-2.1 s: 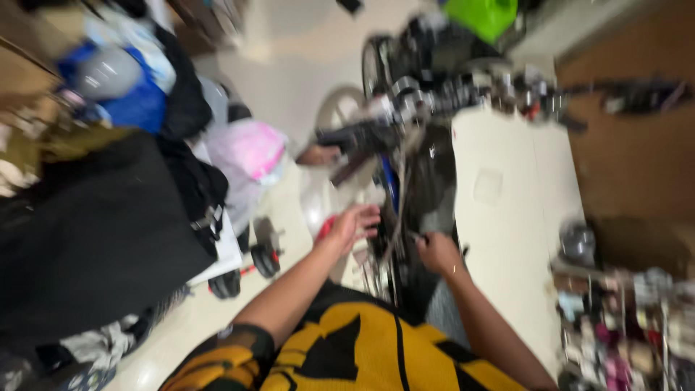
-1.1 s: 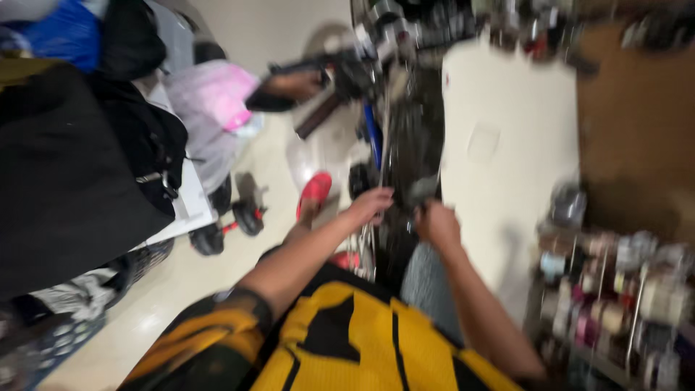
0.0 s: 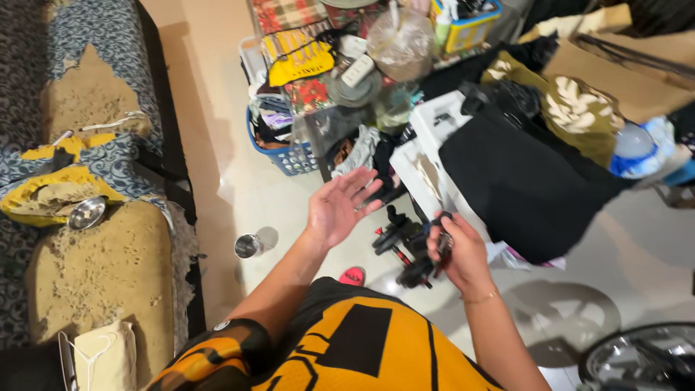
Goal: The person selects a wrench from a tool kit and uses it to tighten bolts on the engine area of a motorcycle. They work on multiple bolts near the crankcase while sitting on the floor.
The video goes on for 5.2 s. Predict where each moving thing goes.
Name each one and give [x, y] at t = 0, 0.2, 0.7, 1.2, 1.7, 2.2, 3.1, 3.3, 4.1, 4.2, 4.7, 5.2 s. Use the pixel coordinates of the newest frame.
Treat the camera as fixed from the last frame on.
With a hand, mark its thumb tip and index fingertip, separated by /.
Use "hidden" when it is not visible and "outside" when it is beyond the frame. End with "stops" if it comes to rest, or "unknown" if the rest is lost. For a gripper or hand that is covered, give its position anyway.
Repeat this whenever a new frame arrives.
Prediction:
bunch of keys with red keychain: [444, 239] [415, 195] [411, 136] [400, 110] [384, 104] [336, 94] [327, 49] [327, 47] [302, 38] stops
yellow Stanley wrench pouch: [298, 54] [298, 54] [298, 54] [298, 54] [298, 54] [298, 54] [298, 54] [298, 54] [316, 56] stops
left hand: [336, 174]/[364, 168] [299, 145]/[326, 139] [291, 104]/[314, 94] [301, 98]/[316, 88] [305, 108]/[311, 105] [280, 95]/[286, 96] [285, 44]/[287, 46] [291, 41]/[291, 45] [293, 35]/[290, 40] [293, 38]/[291, 42] [296, 37]/[292, 42] [287, 32]/[284, 27]
right hand: [447, 219]/[438, 217] [419, 173]/[411, 178] [413, 115]/[405, 116] [396, 91]/[388, 95] [377, 84]/[375, 93] [328, 80]/[324, 81] [323, 38]/[324, 45] [325, 37]/[322, 43] [301, 31]/[298, 36] stops

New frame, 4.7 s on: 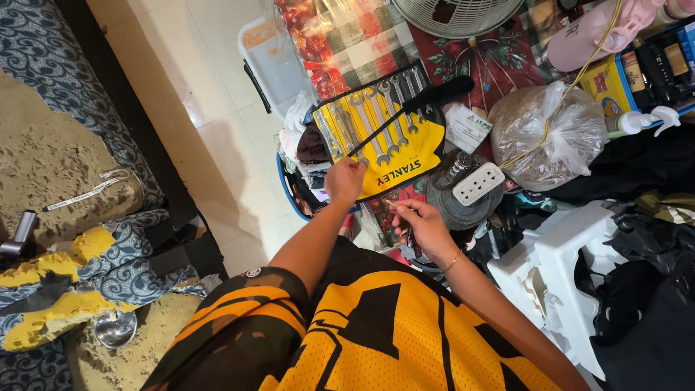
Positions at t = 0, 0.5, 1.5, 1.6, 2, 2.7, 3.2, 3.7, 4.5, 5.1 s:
bunch of keys with red keychain: [407, 226] [408, 227] [391, 178] [384, 176] [379, 178] [371, 158] [374, 164] [386, 146] [383, 156] [382, 142]
yellow Stanley wrench pouch: [380, 130] [376, 133] [375, 131] [374, 130] [373, 131] [377, 129] [373, 130] [372, 126] [368, 129] [364, 125]
left hand: [363, 163]/[355, 166] [347, 162]/[339, 150] [339, 161]/[334, 157] [340, 171]/[326, 165] [345, 183]/[339, 184] [340, 188]/[337, 190] [336, 172]/[328, 169] [343, 171]/[336, 165] [350, 172]/[342, 165] [361, 182]/[358, 171]
right hand: [401, 208]/[392, 209] [404, 209]/[395, 212] [381, 176]/[386, 175] [377, 177]/[383, 174] [378, 180]/[382, 179] [366, 157]/[376, 146] [367, 169]/[381, 160] [380, 151]/[390, 139] [376, 159]/[386, 150] [376, 146]/[390, 137]

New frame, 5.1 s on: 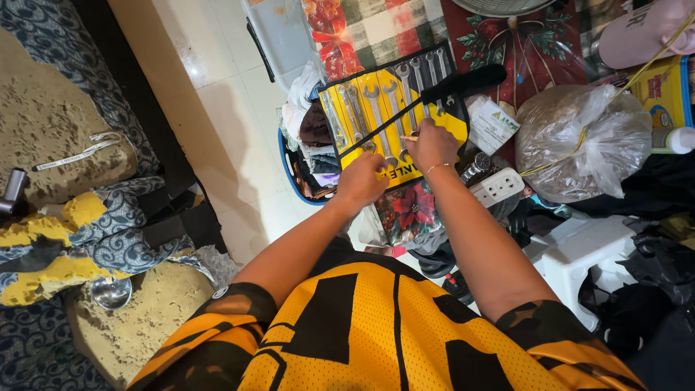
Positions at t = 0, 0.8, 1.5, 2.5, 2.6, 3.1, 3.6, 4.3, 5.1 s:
bunch of keys with red keychain: [413, 137] [422, 147] [415, 128] [431, 204] [436, 211] [469, 273] outside outside outside
yellow Stanley wrench pouch: [394, 114] [400, 130] [397, 129] [390, 122] [394, 124] [373, 88] [373, 88] [373, 88] hidden
left hand: [386, 180]/[384, 168] [391, 185]/[381, 115] [391, 184]/[381, 115] [403, 151]/[385, 108] [405, 150]/[389, 107] [495, 246]/[493, 219] outside outside outside
right hand: [406, 141]/[422, 132] [412, 151]/[424, 143] [405, 129]/[419, 103] [422, 206]/[432, 192] [427, 214]/[433, 202] [474, 268]/[469, 267] outside outside outside

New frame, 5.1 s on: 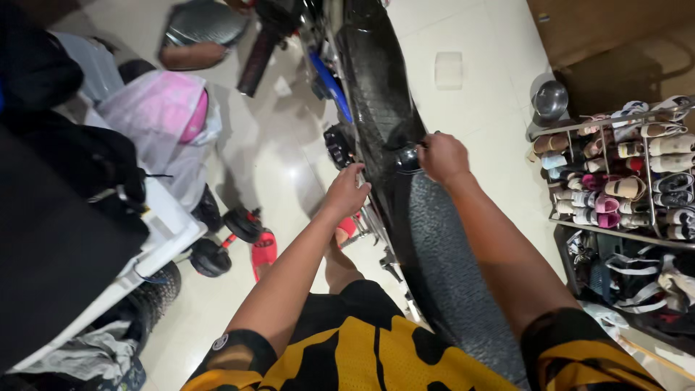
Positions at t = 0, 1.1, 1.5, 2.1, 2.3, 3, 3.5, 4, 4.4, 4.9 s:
bunch of keys with red keychain: [421, 149] [412, 123] [414, 129] [418, 132] [438, 120] hidden hidden hidden hidden hidden
black carbon-pattern compartment lid: [380, 87] [380, 87] [380, 87] [376, 84] [391, 86] [422, 9] outside outside hidden hidden
yellow and black folding hex key set: hidden hidden hidden hidden hidden [415, 116] [397, 106] [442, 96] [382, 157] [357, 159]
left hand: [368, 185]/[360, 166] [398, 170]/[388, 157] [394, 158]/[377, 143] [388, 138]/[374, 136] [399, 124]/[391, 132] [373, 13]/[396, 34] [348, 146]/[355, 154] [372, 157]/[375, 166] [371, 153]/[371, 152] [354, 170]/[354, 153]
right hand: [419, 146]/[427, 149] [416, 132]/[415, 134] [419, 138]/[420, 140] [422, 139]/[421, 139] [444, 130]/[433, 119] [424, 149]/[424, 142] [379, 117]/[376, 110] [430, 116]/[432, 101] [395, 150]/[388, 156] [361, 168]/[355, 167]

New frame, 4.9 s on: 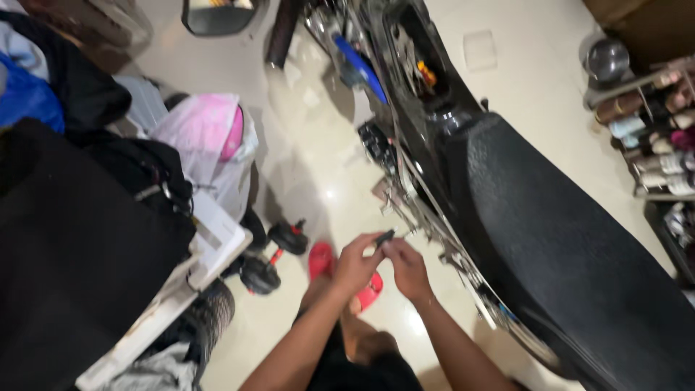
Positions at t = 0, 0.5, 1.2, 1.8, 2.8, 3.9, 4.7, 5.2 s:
yellow and black folding hex key set: [383, 239] [337, 209] [327, 160] [329, 142] [326, 135] [329, 133] [337, 137] [331, 138]
left hand: [381, 250]/[379, 233] [339, 217]/[343, 207] [329, 160]/[334, 158] [326, 141]/[333, 140] [328, 139]/[328, 135] [331, 136]/[332, 130] [339, 125]/[346, 137] [330, 139]/[327, 125]
right hand: [388, 247]/[382, 245] [354, 219]/[353, 212] [335, 196]/[339, 178] [348, 175]/[358, 162] [341, 174]/[350, 163] [346, 171]/[352, 164] [342, 174]/[353, 165] [356, 152]/[355, 142]

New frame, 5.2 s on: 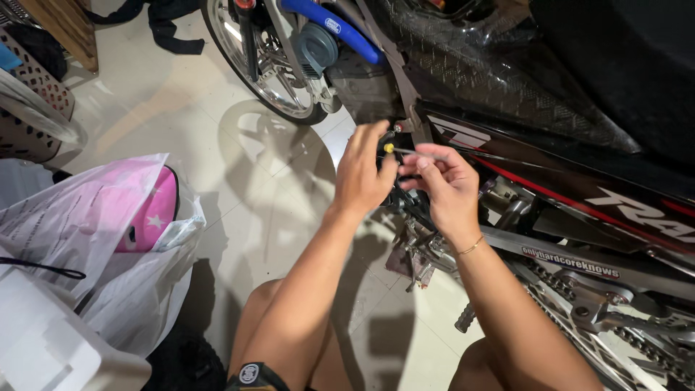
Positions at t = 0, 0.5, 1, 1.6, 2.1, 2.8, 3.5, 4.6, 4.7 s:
yellow and black folding hex key set: [388, 146] [371, 158] [374, 149] [372, 145] [382, 143] [356, 133] [380, 134] [380, 122] [377, 124]
left hand: [390, 144]/[382, 128] [360, 154]/[375, 170] [364, 154]/[366, 151] [376, 147]/[363, 163] [365, 126]/[390, 160] [351, 135]/[352, 125] [367, 145]/[366, 119] [376, 111]/[365, 108] [378, 118]/[374, 112]
right hand: [424, 157]/[418, 146] [383, 193]/[385, 176] [388, 197]/[393, 167] [388, 193]/[390, 171] [397, 198]/[406, 195] [368, 163]/[364, 140] [397, 178]/[396, 159] [421, 137]/[412, 127] [414, 133]/[403, 124]

